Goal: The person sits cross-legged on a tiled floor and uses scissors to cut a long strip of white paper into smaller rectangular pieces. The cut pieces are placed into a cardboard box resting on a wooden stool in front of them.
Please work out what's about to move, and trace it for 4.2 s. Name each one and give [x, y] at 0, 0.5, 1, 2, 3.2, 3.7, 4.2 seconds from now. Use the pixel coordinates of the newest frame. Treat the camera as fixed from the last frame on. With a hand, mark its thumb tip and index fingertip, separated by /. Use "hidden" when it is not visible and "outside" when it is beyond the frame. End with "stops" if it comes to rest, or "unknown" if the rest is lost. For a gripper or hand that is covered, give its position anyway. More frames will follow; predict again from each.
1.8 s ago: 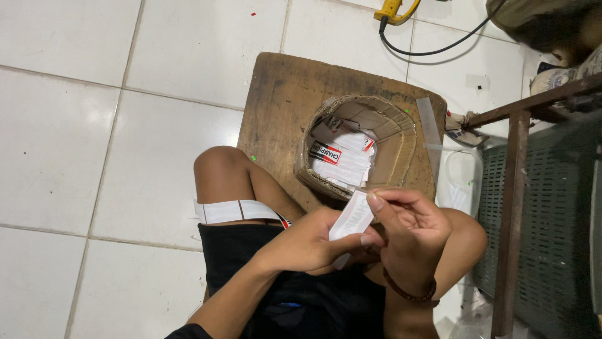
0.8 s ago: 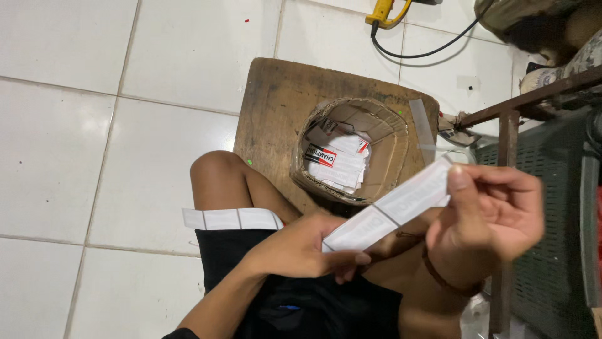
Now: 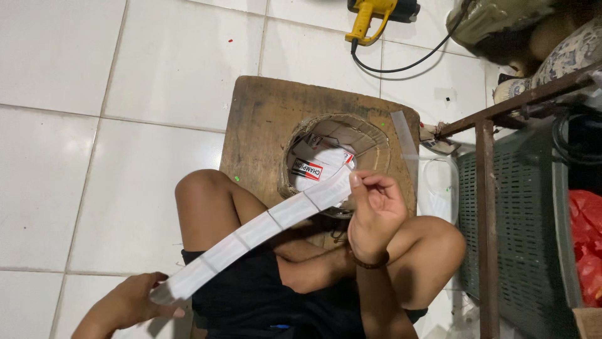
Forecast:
long white Champion label strip: [249, 237] [315, 202] [315, 208] [285, 215] [261, 272] [253, 256] [258, 225]
large black scissors: hidden hidden hidden hidden [465, 260] [382, 261] [348, 223]
left hand: [184, 320]/[170, 289] [327, 228]/[337, 181] [332, 216]/[330, 231] [331, 176]/[330, 195] [326, 219]/[326, 237] [336, 212]/[331, 232] [329, 196]/[327, 215]
right hand: [357, 184]/[367, 188] [366, 182]/[379, 193] [378, 171]/[390, 181] [332, 219]/[330, 208] [470, 317]/[449, 320] [393, 280]/[381, 282] [372, 292]/[358, 238]

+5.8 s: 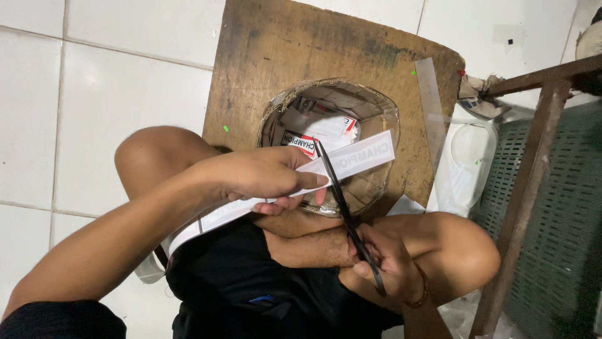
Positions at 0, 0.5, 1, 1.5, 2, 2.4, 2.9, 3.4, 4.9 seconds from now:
long white Champion label strip: [243, 207] [233, 207] [230, 208] [255, 237] [273, 225] [288, 184] [295, 174] [301, 178] [238, 215]
large black scissors: [346, 215] [345, 215] [344, 212] [363, 174] [393, 155] [393, 209] [364, 229] [325, 232] [331, 227]
left hand: [327, 188]/[318, 209] [325, 191]/[313, 212] [323, 190]/[311, 211] [351, 238]/[334, 258] [311, 232]/[302, 248] [301, 198]/[295, 220] [305, 186]/[300, 208] [310, 191]/[304, 212] [314, 202]/[304, 222]
right hand: [356, 270]/[356, 262] [356, 271]/[356, 265] [352, 261]/[358, 264] [351, 235]/[354, 228] [377, 198]/[379, 205] [403, 269]/[368, 241] [358, 290]/[338, 260] [322, 303]/[325, 280] [329, 285]/[334, 280]

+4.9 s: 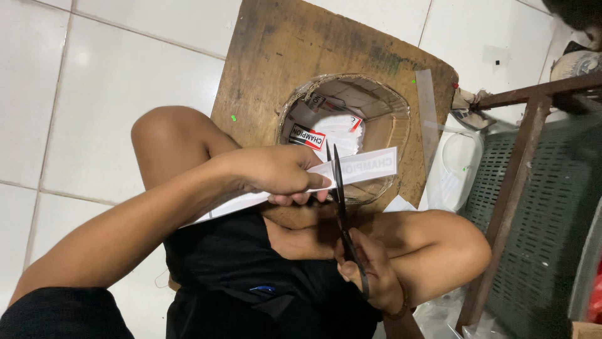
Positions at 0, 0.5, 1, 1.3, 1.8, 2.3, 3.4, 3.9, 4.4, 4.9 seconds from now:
long white Champion label strip: [256, 198] [242, 199] [245, 200] [245, 201] [260, 216] [268, 226] [311, 160] [320, 165] [261, 188] [261, 189]
large black scissors: [342, 215] [343, 216] [344, 220] [344, 221] [362, 176] [342, 191] [351, 218] [335, 214] stops
left hand: [331, 189]/[320, 207] [332, 193]/[312, 208] [332, 192]/[312, 213] [331, 193]/[310, 212] [342, 219]/[319, 233] [332, 236]/[312, 252] [318, 169]/[311, 189] [324, 176]/[315, 193] stops
right hand: [341, 269]/[342, 266] [346, 273]/[347, 269] [348, 272]/[351, 269] [344, 271]/[352, 272] [371, 243]/[378, 230] [345, 263]/[310, 246] [360, 275]/[336, 252] [334, 266]/[331, 261] [340, 263]/[335, 258] [338, 259]/[336, 257]

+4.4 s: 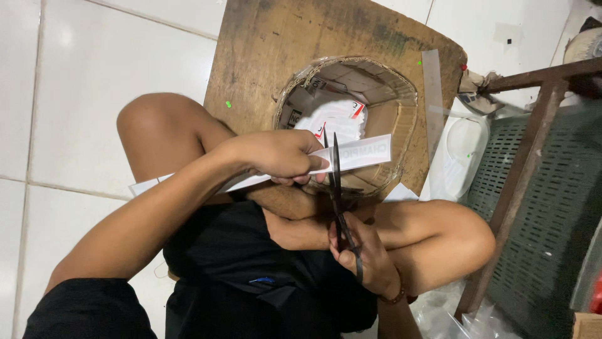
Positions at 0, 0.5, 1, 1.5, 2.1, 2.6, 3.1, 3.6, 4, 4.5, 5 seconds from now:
long white Champion label strip: [259, 179] [258, 180] [261, 177] [252, 177] [263, 208] [317, 150] [327, 166] [322, 170] [318, 169] [259, 198] [292, 199]
large black scissors: [338, 202] [336, 202] [337, 204] [338, 204] [370, 164] [394, 188] [350, 215] [345, 209] [344, 209] [363, 195] [407, 174]
left hand: [327, 171]/[317, 187] [325, 169]/[315, 187] [326, 179]/[309, 190] [322, 182]/[305, 193] [341, 220]/[328, 238] [318, 161]/[306, 185] [330, 177]/[320, 200] [332, 182]/[316, 201] [332, 183]/[313, 200] [338, 202]/[312, 218] [314, 198]/[302, 222]
right hand: [341, 259]/[335, 250] [339, 253]/[337, 249] [336, 255]/[340, 251] [335, 256]/[345, 254] [355, 203]/[357, 209] [388, 254]/[373, 248] [352, 276]/[336, 260] [342, 266]/[338, 256] [341, 264]/[342, 256] [351, 242]/[348, 244] [393, 223]/[382, 230]

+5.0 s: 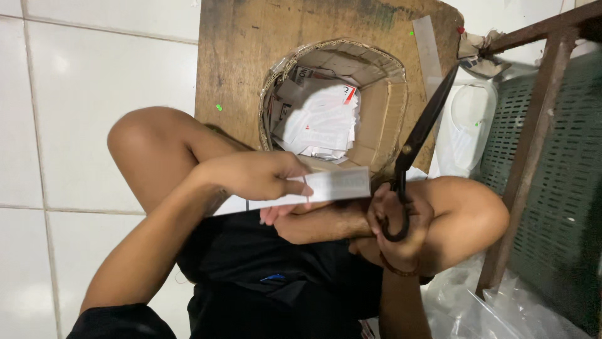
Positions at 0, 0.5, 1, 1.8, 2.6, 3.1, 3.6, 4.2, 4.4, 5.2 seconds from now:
long white Champion label strip: [287, 196] [286, 169] [285, 171] [287, 171] [286, 172] [286, 173] [264, 177] [266, 179] [287, 194] [317, 134]
large black scissors: [405, 155] [331, 212] [330, 201] [330, 198] [331, 198] [332, 198] [334, 198] [354, 183] [368, 154] [341, 204]
left hand: [309, 192]/[301, 218] [309, 172]/[302, 190] [313, 173]/[306, 187] [313, 173]/[312, 186] [314, 175]/[314, 189] [314, 174]/[314, 189] [314, 175]/[312, 189] [319, 181]/[320, 194] [334, 204]/[329, 211] [304, 156]/[302, 173]
right hand: [396, 207]/[386, 215] [332, 263]/[330, 255] [331, 252]/[329, 243] [332, 248]/[333, 244] [335, 251]/[333, 243] [332, 247]/[334, 243] [332, 245]/[338, 245] [353, 227]/[354, 241] [351, 198]/[348, 207] [340, 246]/[329, 244]

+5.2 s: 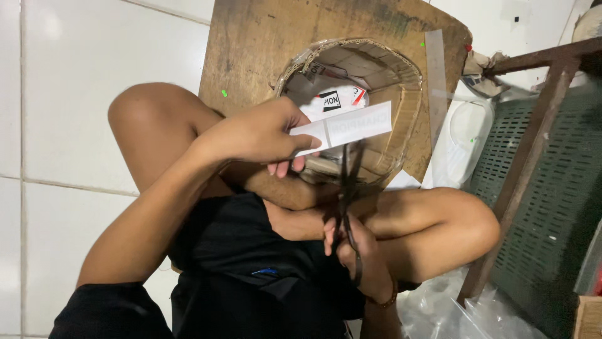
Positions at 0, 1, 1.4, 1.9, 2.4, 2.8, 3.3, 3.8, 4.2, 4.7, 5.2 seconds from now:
long white Champion label strip: [334, 130] [338, 152] [318, 150] hidden hidden hidden hidden hidden hidden hidden hidden
large black scissors: [345, 202] [335, 195] [336, 193] [363, 185] [336, 124] [344, 130] [337, 133] [330, 136] [282, 115] [6, 104] [134, 133]
bunch of white Champion label strips: hidden hidden hidden hidden hidden outside outside outside [408, 308] [217, 185] [234, 172]
left hand: [318, 150]/[314, 168] [320, 165]/[308, 174] [321, 166]/[309, 174] [357, 128]/[333, 78] [345, 127]/[354, 141] [348, 125]/[353, 137] [340, 126]/[348, 137] [332, 128]/[343, 139] [277, 100]/[296, 107] outside/[27, 67] [139, 143]/[181, 150]
right hand: [342, 245]/[328, 242] [330, 241]/[331, 241] [328, 238]/[335, 245] [342, 229]/[343, 237] [411, 289]/[402, 277] [388, 288]/[403, 287] [382, 297]/[383, 295] [415, 311]/[407, 315] [375, 324]/[372, 302] [202, 239]/[199, 230] [177, 261]/[185, 267]

